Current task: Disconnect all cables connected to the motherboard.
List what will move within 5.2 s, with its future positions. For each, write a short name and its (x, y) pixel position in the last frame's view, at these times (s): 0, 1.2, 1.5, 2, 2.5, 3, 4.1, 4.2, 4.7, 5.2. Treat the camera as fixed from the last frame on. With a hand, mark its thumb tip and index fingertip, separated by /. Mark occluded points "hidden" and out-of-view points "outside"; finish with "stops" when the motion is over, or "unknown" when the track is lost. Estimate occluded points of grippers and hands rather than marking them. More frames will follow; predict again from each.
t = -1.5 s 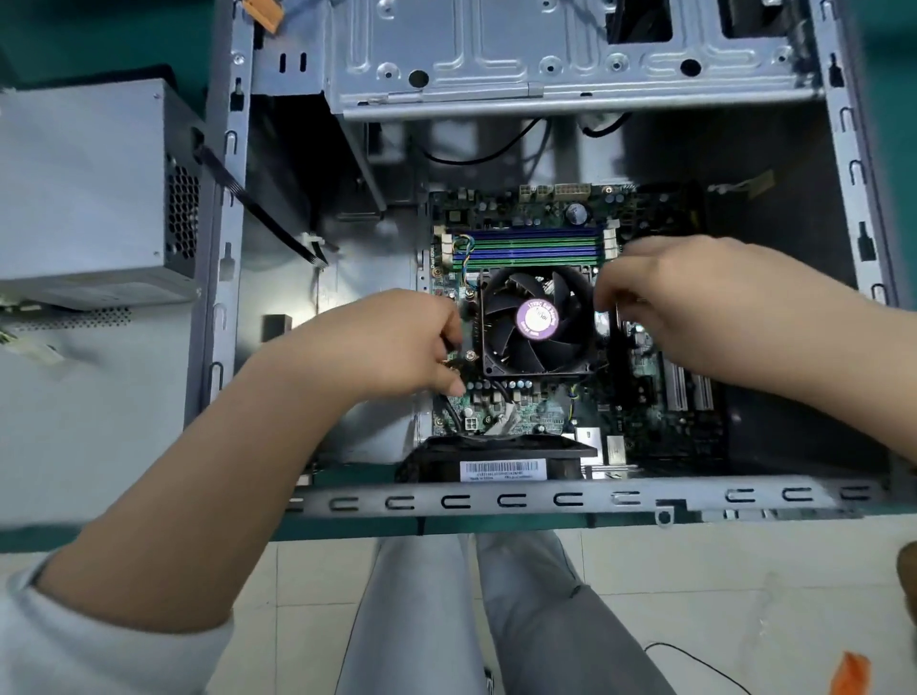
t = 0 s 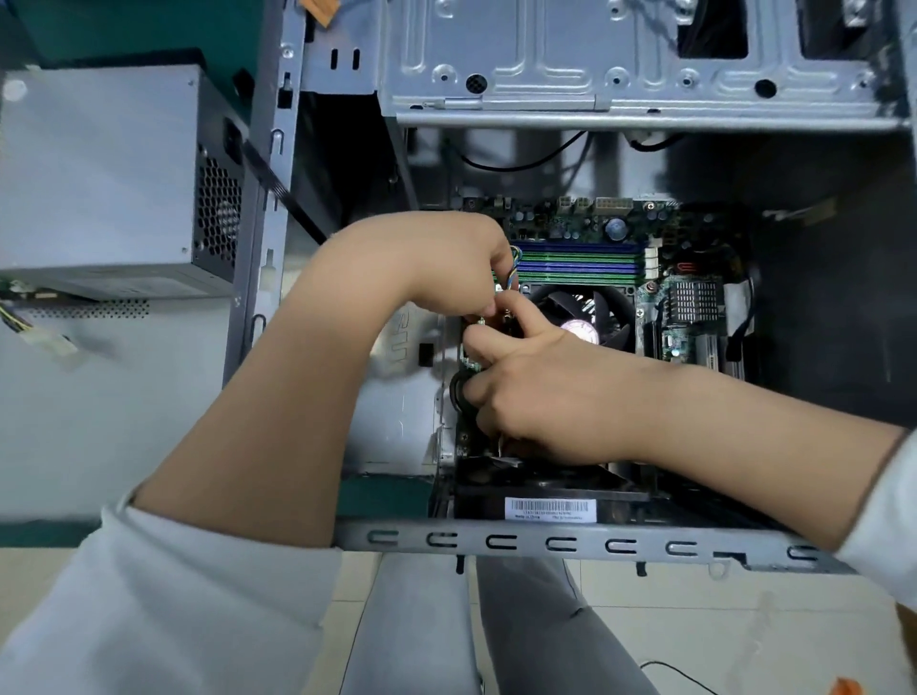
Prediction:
left hand: (491, 309)/(512, 298) (568, 294)/(498, 305) stops
right hand: (512, 406)/(509, 419) (499, 417)/(502, 424) (503, 429)/(505, 426) (501, 423)/(510, 421) (493, 424)/(498, 420) (490, 421)/(498, 419) (498, 425)/(502, 418) (506, 428)/(503, 423) (493, 426)/(500, 420) (496, 423)/(505, 421)

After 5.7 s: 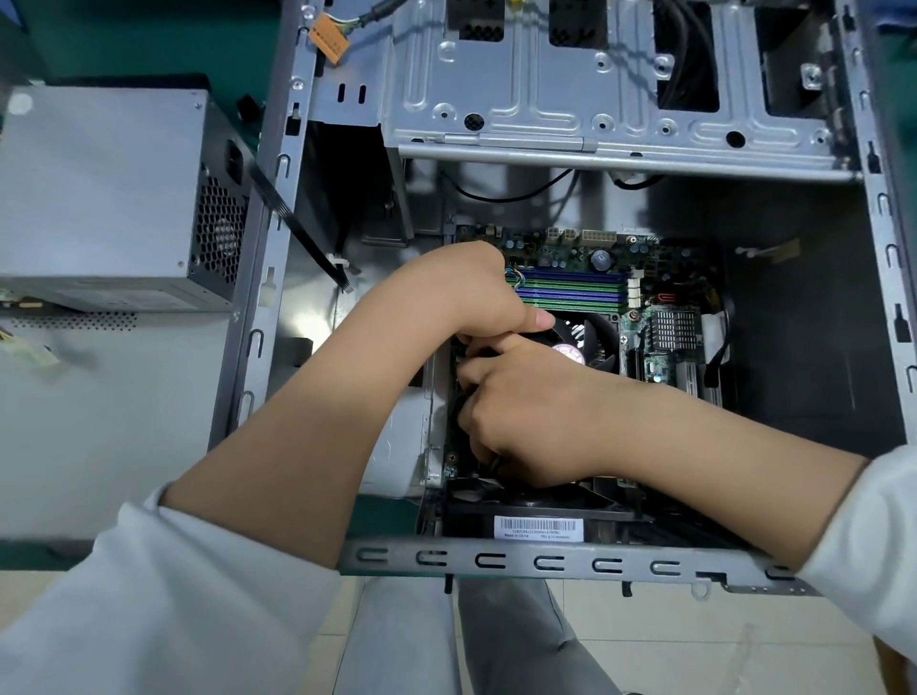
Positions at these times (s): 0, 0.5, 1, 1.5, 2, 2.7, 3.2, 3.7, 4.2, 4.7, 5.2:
black fan cable with white connector: hidden hidden hidden (442, 411) (450, 394) (449, 392) (465, 420) (472, 443) stops
flat black SATA cable: (722, 342) (722, 342) (722, 342) (722, 342) hidden hidden hidden hidden (713, 366) stops
left hand: (553, 316)/(492, 315) (552, 314)/(495, 313) (552, 316)/(492, 323) (547, 228)/(517, 322) (498, 328)/(491, 324) (488, 321)/(471, 300) (598, 317)/(578, 294) (605, 322)/(583, 309) (605, 325)/(577, 311) (607, 326)/(571, 311) (607, 324)/(568, 308)
right hand: (494, 446)/(495, 446) (492, 443)/(492, 443) (500, 452)/(500, 455) (500, 370)/(473, 366) (515, 281)/(497, 283) (587, 324)/(566, 298) (767, 349)/(712, 287) (693, 289)/(673, 280) (689, 281)/(676, 264) (681, 275)/(667, 265) (693, 270)/(676, 265)

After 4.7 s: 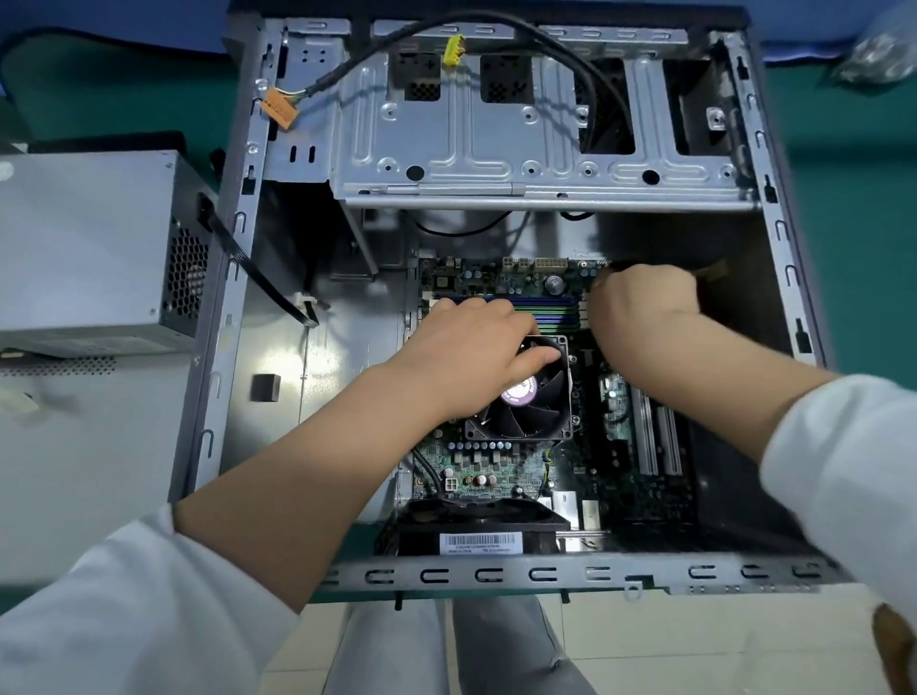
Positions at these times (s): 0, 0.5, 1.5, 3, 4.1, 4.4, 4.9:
right hand: (626, 296)/(615, 286) (636, 291)/(624, 286) (637, 294)/(627, 289) (609, 301)/(601, 303) (630, 286)/(619, 281) (627, 291)/(616, 285) (616, 298)/(605, 294)

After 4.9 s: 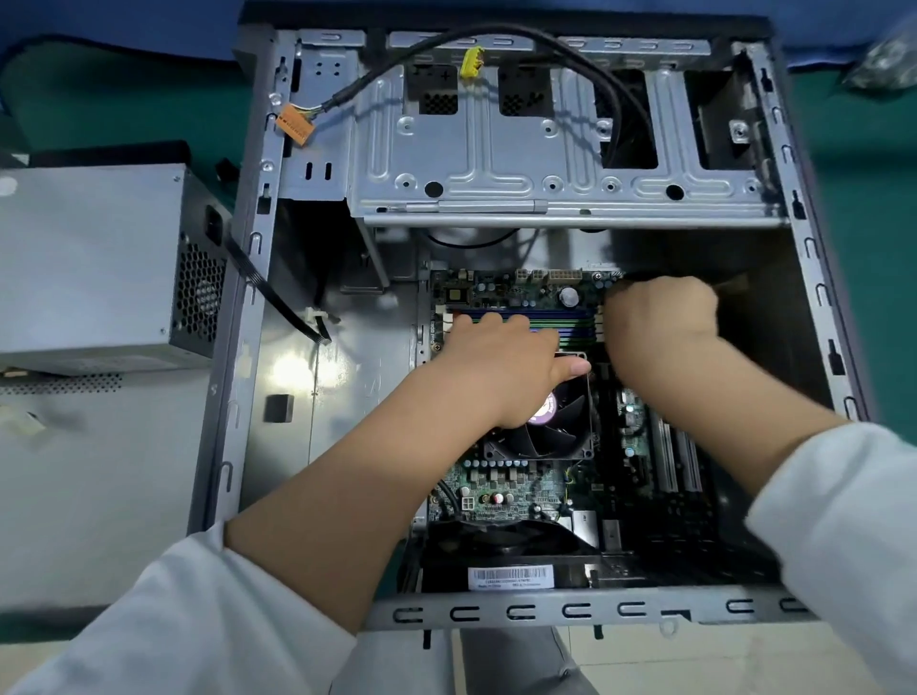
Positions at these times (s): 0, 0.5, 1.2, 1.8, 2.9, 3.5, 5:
flat black SATA cable: (680, 401) (681, 399) (683, 403) (678, 399) (659, 391) (659, 468) (643, 415)
left hand: (581, 356)/(545, 347) (583, 356)/(545, 349) (581, 356)/(544, 349) (580, 357)/(545, 346) (625, 299)/(612, 315) (627, 448)/(627, 422) (597, 453)/(596, 358)
right hand: (633, 311)/(620, 306) (651, 307)/(637, 301) (659, 310)/(642, 302) (638, 313)/(628, 304) (623, 341)/(601, 377) (652, 355)/(689, 327) (650, 340)/(643, 333)

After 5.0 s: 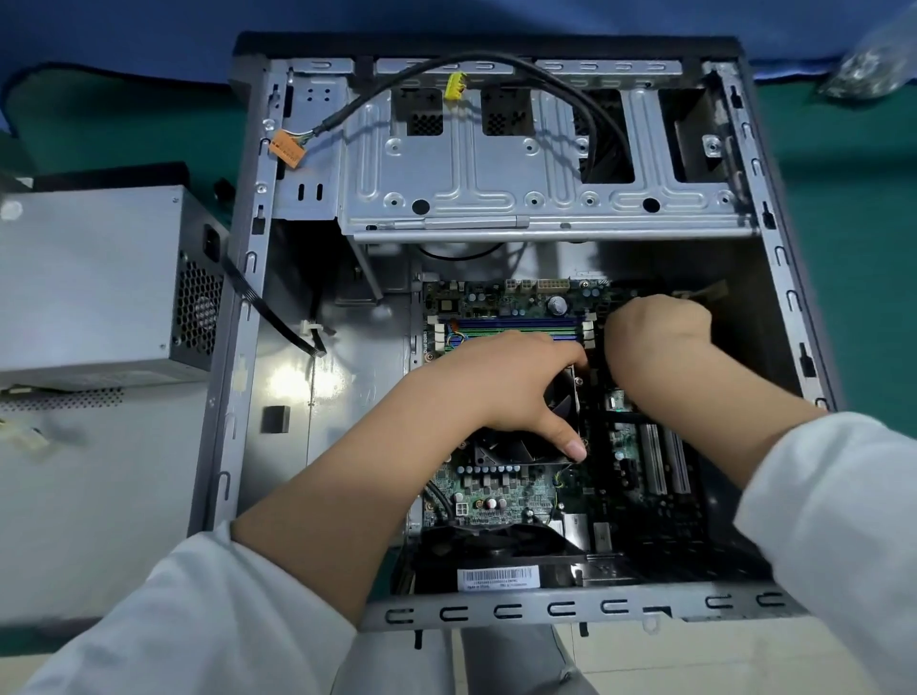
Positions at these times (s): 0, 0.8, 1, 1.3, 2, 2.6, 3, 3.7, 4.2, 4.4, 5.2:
flat black SATA cable: (629, 418) (664, 464) (663, 456) (659, 452) (658, 452) (665, 464) (652, 468) (636, 433) (625, 407) (637, 417) (650, 416)
right hand: (636, 345)/(631, 338) (647, 337)/(637, 335) (646, 339)/(638, 335) (653, 340)/(646, 340) (647, 342)/(644, 342) (650, 343)/(648, 345) (629, 323)/(635, 316) (645, 350)/(649, 356) (629, 348)/(633, 344) (639, 359)/(635, 339) (638, 344)/(638, 338)

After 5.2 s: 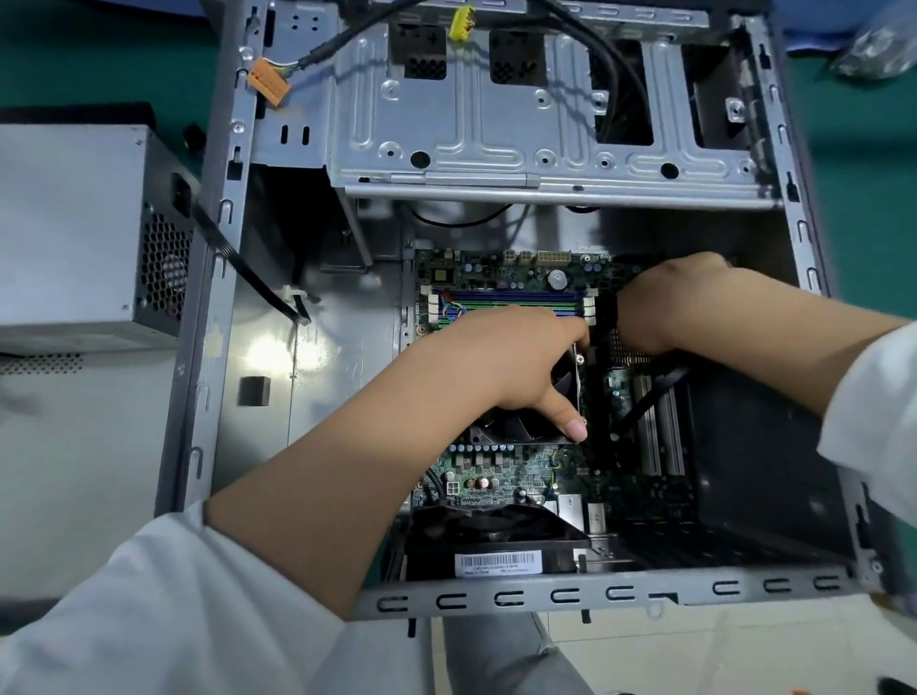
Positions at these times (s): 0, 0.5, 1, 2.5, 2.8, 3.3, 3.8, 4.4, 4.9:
flat black SATA cable: (652, 397) (638, 399) (632, 382) (642, 392) (638, 371) (637, 371) (640, 382) (629, 380) (620, 378)
right hand: (639, 323)/(637, 318) (628, 333)/(632, 329) (623, 308)/(635, 304) (624, 307)/(636, 306) (623, 312)/(636, 314) (631, 311)/(641, 308) (638, 313)/(647, 305) (625, 343)/(629, 333) (636, 327)/(635, 318)

